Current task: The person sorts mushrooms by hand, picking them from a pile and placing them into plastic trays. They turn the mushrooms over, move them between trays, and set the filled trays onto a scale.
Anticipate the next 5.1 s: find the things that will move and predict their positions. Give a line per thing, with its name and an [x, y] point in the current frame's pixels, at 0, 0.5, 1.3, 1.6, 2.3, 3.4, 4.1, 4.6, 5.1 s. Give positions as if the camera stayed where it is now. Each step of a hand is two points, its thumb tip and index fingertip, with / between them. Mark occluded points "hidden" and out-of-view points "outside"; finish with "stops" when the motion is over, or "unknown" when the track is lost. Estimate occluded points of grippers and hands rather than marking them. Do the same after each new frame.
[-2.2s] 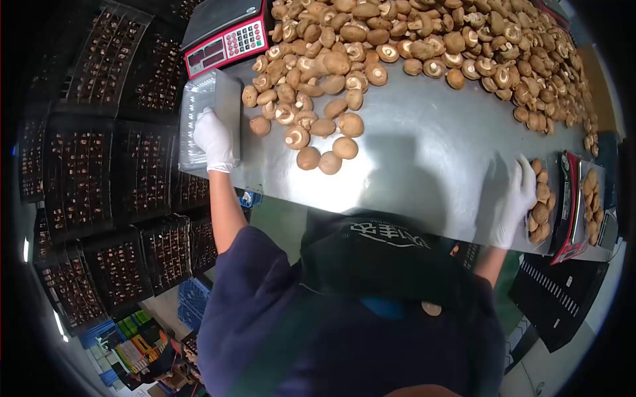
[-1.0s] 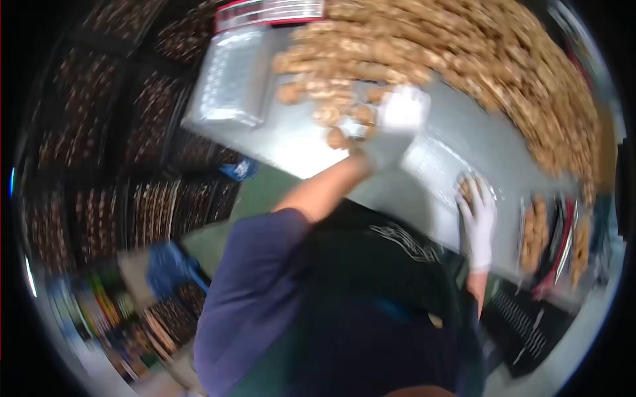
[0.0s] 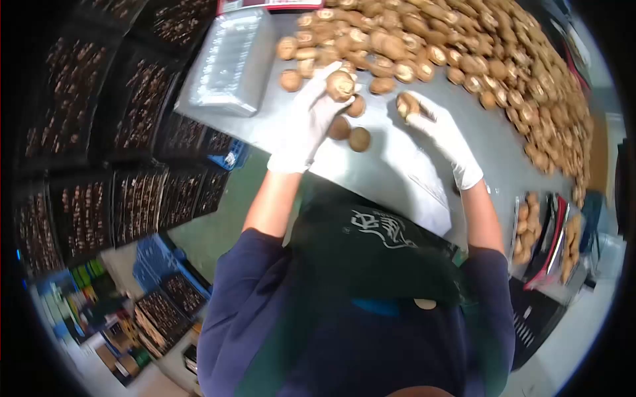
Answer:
brown mushroom: [340, 85] [448, 155] [442, 145] stops
brown mushroom: [407, 104] [484, 163] [459, 160] stops
brown mushroom: hidden hidden [360, 139] [477, 150] [478, 175] stops
brown mushroom: [338, 128] [338, 128] [313, 95] [359, 100] [423, 167] stops
brown mushroom: [360, 139] [360, 139] [360, 139] [360, 139] [360, 139] [486, 203] stops
brown mushroom: hidden hidden [355, 105] [355, 105] [355, 105] [344, 89] [447, 160] stops
brown mushroom: hidden hidden hidden hidden hidden hidden hidden [451, 143] [466, 202]
left hand: [323, 80]/[340, 66] [446, 162]/[455, 150] [318, 89]/[317, 82] [365, 91]/[376, 81] [404, 160]/[405, 129] [365, 98]/[352, 82] [460, 174]/[465, 165] [467, 162]/[471, 139] [461, 213]/[484, 200]
right hand: [408, 118]/[403, 98] [481, 171]/[484, 154] [363, 146]/[361, 128] [472, 157]/[482, 139] [476, 179]/[495, 165] [475, 205]/[498, 202] [478, 180]/[491, 167] [491, 201]/[503, 191] [481, 216]/[495, 206]

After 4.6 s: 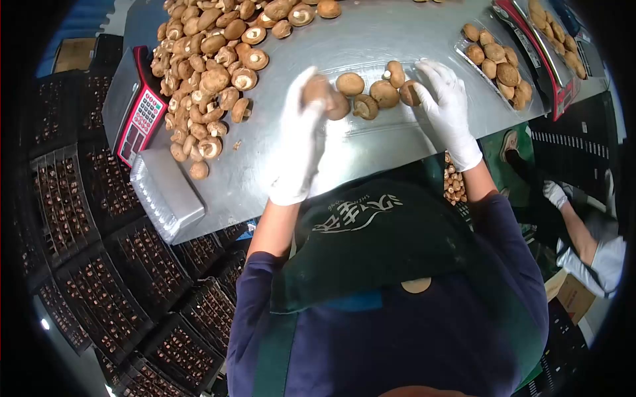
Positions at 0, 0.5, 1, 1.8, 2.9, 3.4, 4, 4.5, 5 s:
clear plastic tray: [366, 94] [366, 94] [366, 94] [366, 94] [366, 94] [366, 94] [366, 94] [366, 94] [388, 86]
brown mushroom: [385, 94] [385, 94] [385, 94] [381, 91] [451, 99] stops
brown mushroom: [366, 106] [363, 110] [360, 114] [364, 119] [428, 109] stops
brown mushroom: [410, 93] [414, 91] [414, 89] hidden [473, 112] stops
brown mushroom: [317, 91] [401, 110] stops
brown mushroom: hidden hidden hidden hidden [192, 135] [273, 99] [370, 77] [444, 76] [444, 76]
brown mushroom: [240, 110] [240, 110] [240, 110] [240, 110] [227, 103] [423, 61] [413, 68] [485, 95] [485, 95]
left hand: [324, 102]/[316, 74] [399, 130]/[403, 98] [364, 117]/[367, 101] [363, 138]/[361, 132] [181, 139]/[191, 123] [284, 107]/[274, 90] [377, 91]/[366, 63] [290, 91]/[280, 78] [327, 108]/[321, 92]
right hand: [418, 87]/[419, 65] [423, 111]/[425, 89] [419, 111]/[414, 94] [388, 111]/[394, 73] [248, 130]/[235, 115] [414, 64]/[419, 44] [415, 82]/[421, 53] [448, 80]/[446, 66] [450, 87]/[451, 75]

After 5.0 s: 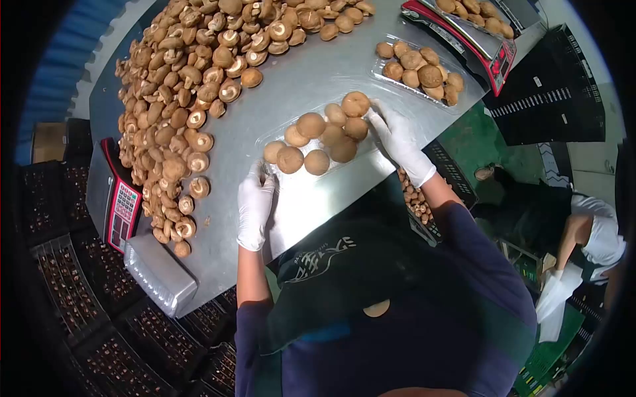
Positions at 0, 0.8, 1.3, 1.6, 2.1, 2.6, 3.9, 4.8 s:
clear plastic tray: [318, 134] [365, 125] stops
brown mushroom: [199, 187] [200, 181] [299, 140] [301, 142] [257, 152] hidden hidden hidden
brown mushroom: hidden [196, 162] [196, 162] [196, 162] [196, 162] [199, 164] [325, 149] [321, 140]
left hand: [270, 172]/[262, 159] [209, 180]/[193, 171] [297, 141]/[302, 120] [318, 153]/[299, 126] [282, 153]/[272, 140] [211, 164]/[189, 161] [324, 161]/[316, 137] [318, 154]/[317, 131]
right hand: [371, 116]/[371, 103] [433, 107]/[435, 94] [432, 119]/[435, 104] [424, 113]/[428, 96] [495, 105]/[497, 92] [445, 106]/[443, 92] [443, 124]/[444, 114] [421, 133]/[422, 121]

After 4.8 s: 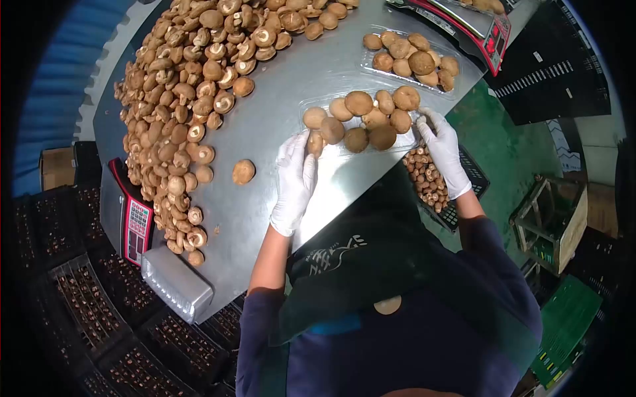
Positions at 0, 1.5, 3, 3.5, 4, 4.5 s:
clear plastic tray: [360, 119] [394, 86] [247, 192] stops
clear plastic tray: hidden hidden [165, 291] [263, 193] stops
brown mushroom: [315, 142] [348, 78] hidden hidden hidden hidden
brown mushroom: hidden hidden hidden [172, 214] [214, 227] [214, 227]
brown mushroom: hidden hidden hidden [204, 167] [247, 173] [253, 174]
brown mushroom: hidden hidden hidden hidden [190, 244] [281, 209]
left hand: [314, 156]/[309, 134] [343, 94]/[336, 68] [178, 290]/[169, 290] [251, 232]/[235, 223] [197, 240]/[181, 242] [286, 230]/[264, 203]
right hand: [418, 123]/[418, 110] [440, 131]/[444, 117] [166, 186]/[165, 184] [185, 178]/[186, 174] [239, 190]/[237, 176] [288, 224]/[267, 201]

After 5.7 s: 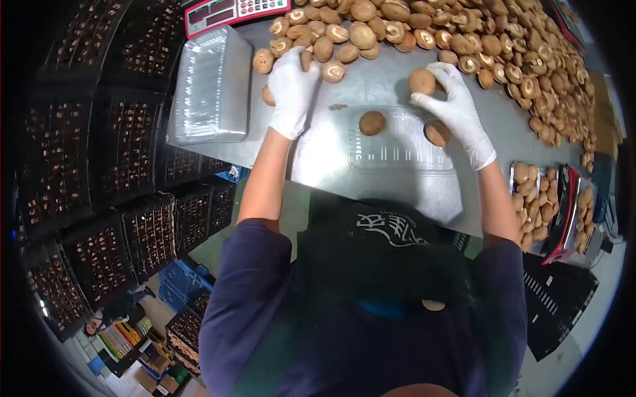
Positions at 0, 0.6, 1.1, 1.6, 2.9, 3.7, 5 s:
brown mushroom: [372, 123] [403, 130] [385, 141] stops
brown mushroom: [437, 132] [437, 132] [442, 136] [420, 126] [419, 115] stops
brown mushroom: [422, 82] [473, 120] [464, 125] [446, 131] [448, 135] [440, 126] hidden
brown mushroom: [305, 60] [373, 122] stops
brown mushroom: [268, 95] [268, 95] [268, 95] [268, 95] [268, 95] [322, 98] [403, 143]
left hand: [316, 63]/[306, 52] [397, 157]/[401, 140] [440, 150]/[443, 119] [414, 136]/[413, 111] [363, 157]/[365, 134] [334, 108]/[317, 84] [282, 97]/[296, 85]
right hand: [414, 97]/[424, 72] [467, 133]/[471, 103] [455, 128]/[468, 111] [445, 137]/[457, 115] [458, 218]/[463, 198] [437, 141]/[448, 113] [313, 60]/[300, 40]

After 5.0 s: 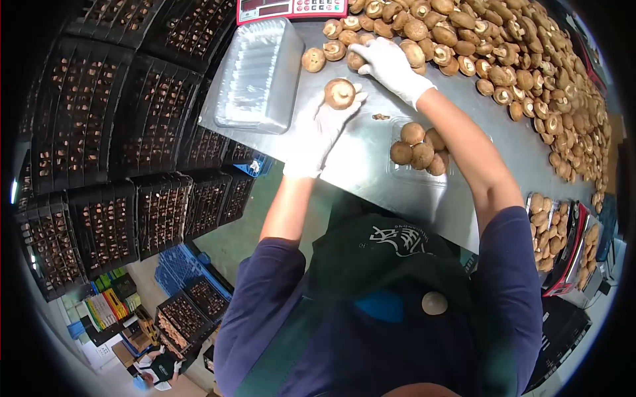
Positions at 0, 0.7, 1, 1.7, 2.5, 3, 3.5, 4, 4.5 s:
clear plastic tray: [427, 151] [427, 151] [427, 151] [437, 145] [443, 149] [443, 149] [443, 149] [443, 149] [450, 148]
brown mushroom: [436, 164] [436, 164] [436, 164] [436, 164] [443, 142] [453, 169] [454, 153] [447, 150] [452, 151]
brown mushroom: [340, 93] [435, 147] [466, 169] [465, 171] [465, 171] [465, 171] [465, 171] [469, 174] [468, 165]
brown mushroom: [356, 60] [493, 166] [472, 171] [472, 173] [477, 156] [480, 166] [482, 176] hidden hidden
left hand: [335, 97]/[348, 89] [452, 176]/[465, 160] [454, 179]/[467, 153] [420, 163]/[411, 118] [441, 153]/[441, 127] [448, 189]/[456, 161] [452, 158]/[458, 135] [444, 159]/[451, 139] [446, 138]/[456, 111]
right hand: [362, 68]/[354, 46] [487, 180]/[504, 158] [472, 189]/[487, 165] [482, 166]/[498, 146] [479, 165]/[494, 153] [468, 189]/[477, 167] [492, 243]/[504, 225] [454, 174]/[471, 160] [472, 155]/[484, 139]

